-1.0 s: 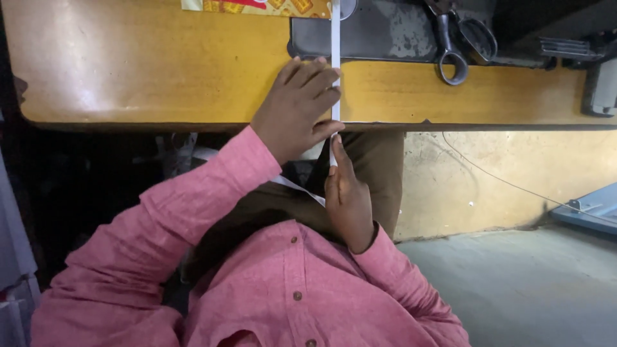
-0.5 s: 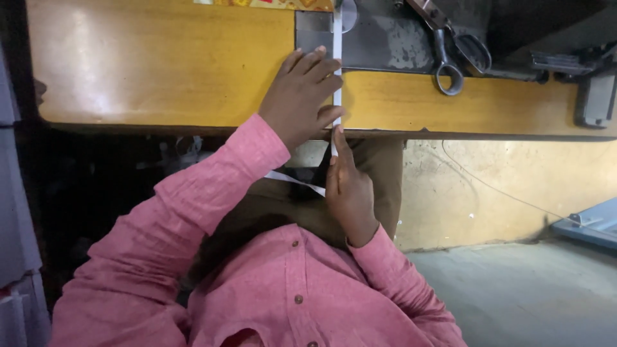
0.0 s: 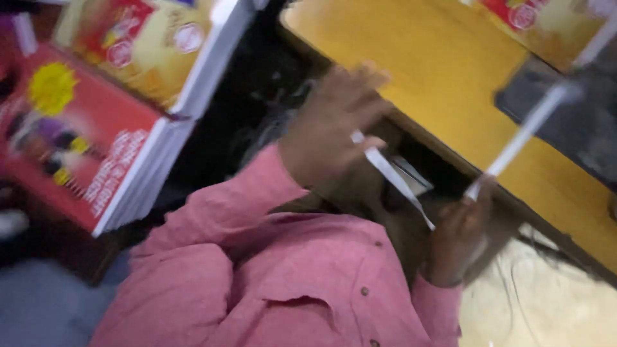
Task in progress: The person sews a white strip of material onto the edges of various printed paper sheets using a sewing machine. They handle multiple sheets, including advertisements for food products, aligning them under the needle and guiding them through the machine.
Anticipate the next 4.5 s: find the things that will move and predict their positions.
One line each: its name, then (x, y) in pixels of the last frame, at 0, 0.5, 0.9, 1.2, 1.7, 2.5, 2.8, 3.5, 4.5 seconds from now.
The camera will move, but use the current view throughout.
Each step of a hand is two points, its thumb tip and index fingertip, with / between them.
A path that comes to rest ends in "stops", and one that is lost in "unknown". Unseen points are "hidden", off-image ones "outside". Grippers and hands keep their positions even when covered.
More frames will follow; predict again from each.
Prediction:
white fabric strip: (511, 149) (502, 154) (512, 149) (526, 148) (525, 156) (520, 165) (512, 166) (527, 151) (548, 120)
red soy sauce advertisement sheet: (75, 140) (29, 153) (26, 142) (422, 71) (487, 102) (492, 103) (505, 103) (524, 83) (564, 31)
left hand: (385, 145)/(393, 109) (146, 174)/(120, 147) (117, 64)/(111, 45) (485, 103)/(497, 90) (435, 193)/(495, 152) (489, 162)/(495, 152) (503, 156)/(534, 142) (514, 162)/(535, 136) (541, 100)/(553, 103)
right hand: (466, 201)/(467, 198) (458, 207)/(481, 182) (467, 207)/(485, 182) (478, 204)/(496, 179) (486, 207)/(508, 181) (483, 207)/(507, 183) (467, 209)/(493, 187) (484, 196)/(511, 172) (542, 140)/(552, 114)

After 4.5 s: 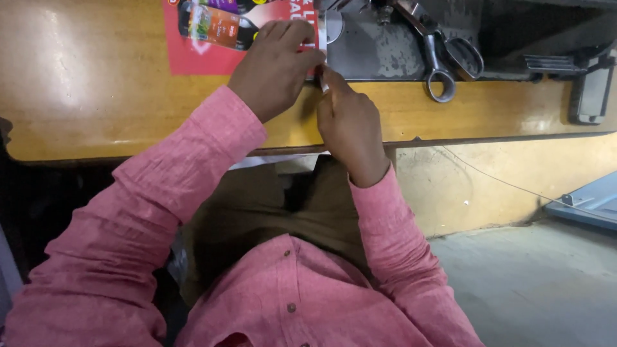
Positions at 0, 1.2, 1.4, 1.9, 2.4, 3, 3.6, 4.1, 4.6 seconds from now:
white fabric strip: (323, 77) (325, 128) (325, 121) (325, 114) (328, 124) (327, 103) (325, 79) (332, 93) (327, 96)
red soy sauce advertisement sheet: (243, 21) (242, 48) (242, 25) outside outside hidden hidden hidden hidden
left hand: (305, 64)/(316, 60) (331, 150)/(325, 125) (334, 142)/(327, 118) (337, 107)/(327, 79) (339, 151)/(330, 119) (330, 114)/(330, 90) (311, 83)/(327, 75) (312, 71)/(329, 65) (318, 78)/(320, 71)
right hand: (330, 99)/(324, 68) (326, 192)/(328, 160) (325, 186)/(327, 153) (324, 169)/(325, 130) (328, 190)/(327, 157) (333, 162)/(331, 128) (331, 122)/(327, 88) (341, 118)/(336, 85) (335, 154)/(333, 122)

